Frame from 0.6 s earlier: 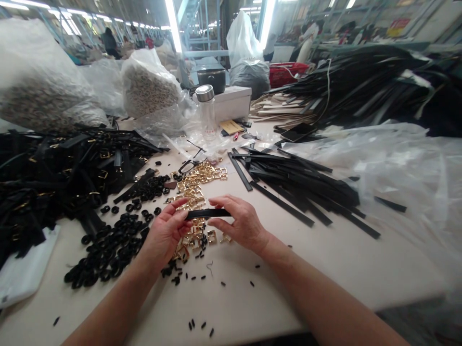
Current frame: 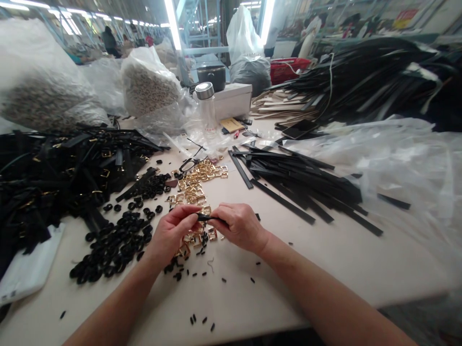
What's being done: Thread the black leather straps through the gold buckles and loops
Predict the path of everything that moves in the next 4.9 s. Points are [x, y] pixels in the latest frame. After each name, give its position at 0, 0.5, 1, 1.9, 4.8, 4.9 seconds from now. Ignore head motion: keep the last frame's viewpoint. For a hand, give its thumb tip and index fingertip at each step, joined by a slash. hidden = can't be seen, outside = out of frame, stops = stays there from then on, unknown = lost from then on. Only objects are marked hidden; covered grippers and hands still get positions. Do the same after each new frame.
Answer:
black leather strap: [217, 219] [221, 222] [218, 218] [223, 219] [207, 216] [208, 218]
left hand: [199, 216]/[201, 210] [205, 225]/[212, 222] [199, 214]/[199, 221] [131, 251]/[133, 255] [209, 220]/[211, 212] [211, 221]/[208, 214]
right hand: [208, 220]/[213, 224] [206, 223]/[211, 225] [211, 219]/[214, 220] [211, 217]/[216, 221] [216, 211]/[208, 202] [216, 210]/[207, 202]

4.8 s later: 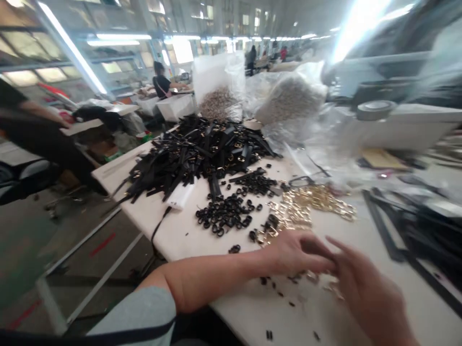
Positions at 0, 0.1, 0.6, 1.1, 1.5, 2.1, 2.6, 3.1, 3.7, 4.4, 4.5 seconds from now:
black leather strap: [325, 254] [327, 257] [345, 263] [352, 261] [372, 261] [370, 260] [359, 269] [361, 271] [354, 270] [352, 265] [352, 267]
gold buckle: hidden hidden hidden hidden hidden [340, 270] [315, 233] [324, 239] [334, 252] stops
left hand: [337, 263]/[331, 253] [337, 266]/[327, 253] [324, 245]/[311, 240] [318, 239]/[308, 226] [345, 296]/[343, 289] [345, 280]/[334, 271] [321, 235]/[306, 224] [322, 230]/[315, 229] [334, 251]/[320, 239] [327, 245]/[318, 234] [327, 246]/[319, 236]
right hand: [341, 258]/[331, 239] [347, 258]/[333, 239] [335, 258]/[333, 259] [339, 254]/[337, 250] [361, 251]/[356, 252] [359, 251]/[354, 249] [351, 264]/[346, 263] [343, 259]/[340, 260] [343, 260]/[339, 259] [341, 261]/[336, 270] [341, 262]/[339, 273]

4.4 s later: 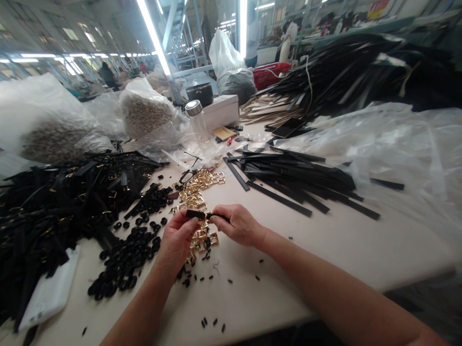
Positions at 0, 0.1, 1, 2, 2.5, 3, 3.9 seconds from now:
black leather strap: [217, 217] [218, 218] [215, 221] [208, 223] [208, 224] [228, 214] [215, 228]
gold buckle: [206, 217] [206, 218] [204, 218] [201, 221] [204, 221] [155, 208] [187, 223]
left hand: [197, 218]/[193, 213] [198, 218]/[195, 214] [205, 221]/[200, 209] [203, 224]/[196, 214] [205, 228]/[203, 215] [162, 210]/[161, 203] [189, 231]/[185, 212]
right hand: [212, 219]/[213, 227] [212, 220]/[215, 229] [210, 224]/[215, 231] [206, 225]/[212, 233] [212, 225]/[220, 233] [219, 213]/[227, 219] [210, 224]/[215, 233]

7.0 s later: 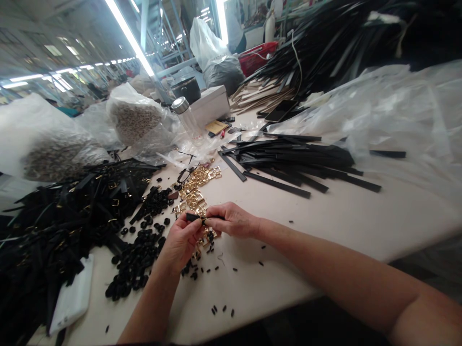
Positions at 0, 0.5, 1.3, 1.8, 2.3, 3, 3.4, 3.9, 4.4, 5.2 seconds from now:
black leather strap: [210, 218] [216, 219] [212, 223] [210, 222] [205, 219] [205, 218] [203, 217] [200, 216] [204, 217] [213, 219]
left hand: [201, 220]/[195, 217] [202, 222]/[201, 220] [201, 222]/[197, 219] [204, 226]/[201, 221] [193, 216]/[188, 213] [204, 218]/[203, 217] [194, 215]/[192, 214] [201, 219]/[195, 216] [201, 219]/[196, 219] [207, 228]/[205, 225]
right hand: [205, 225]/[208, 229] [204, 226]/[216, 230] [211, 230]/[206, 234] [205, 229]/[212, 235] [209, 224]/[209, 229] [205, 223]/[207, 226] [204, 220]/[211, 224] [205, 218]/[213, 223] [209, 220]/[215, 224] [208, 219]/[216, 219]

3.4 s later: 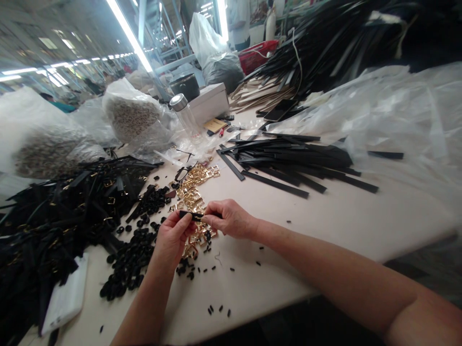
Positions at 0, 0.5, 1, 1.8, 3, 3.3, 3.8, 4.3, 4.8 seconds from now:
black leather strap: [201, 216] [198, 215] [201, 216] [211, 218] [199, 183] [197, 187] [194, 196] stops
gold buckle: [202, 217] [201, 217] [203, 217] [203, 223] [210, 204] hidden hidden hidden hidden
black keeper loop: hidden hidden hidden hidden hidden hidden hidden [176, 221] [190, 217]
left hand: [191, 214]/[189, 213] [198, 218]/[192, 215] [199, 218]/[193, 218] [204, 228]/[202, 225] [185, 215]/[184, 213] [193, 226]/[193, 228] [166, 230]/[168, 231] [179, 228]/[176, 225] [193, 214]/[190, 211]
right hand: [201, 220]/[208, 224] [202, 217]/[210, 223] [206, 219]/[213, 224] [206, 218]/[214, 218] [208, 200]/[208, 207] [209, 201]/[213, 208] [208, 207]/[213, 214] [206, 215]/[212, 220] [202, 214]/[208, 218]

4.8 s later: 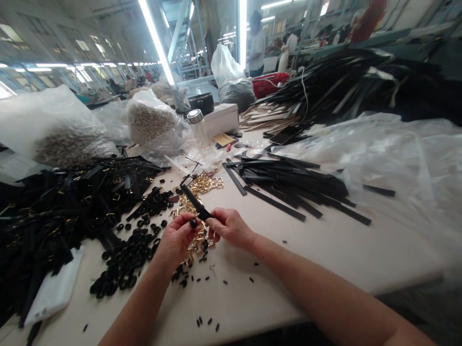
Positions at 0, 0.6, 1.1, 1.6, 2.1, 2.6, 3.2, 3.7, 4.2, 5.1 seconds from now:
black keeper loop: [193, 223] [195, 220] [192, 220] [194, 222] [196, 221] [201, 220] [200, 220] [204, 221] stops
left hand: [198, 221]/[194, 218] [197, 220]/[193, 218] [195, 220]/[192, 215] [193, 221]/[193, 219] [197, 221]/[194, 218] [195, 220]/[196, 217] [201, 227]/[198, 220] [201, 222]/[202, 219] [206, 224]/[205, 219] [194, 216]/[193, 216]

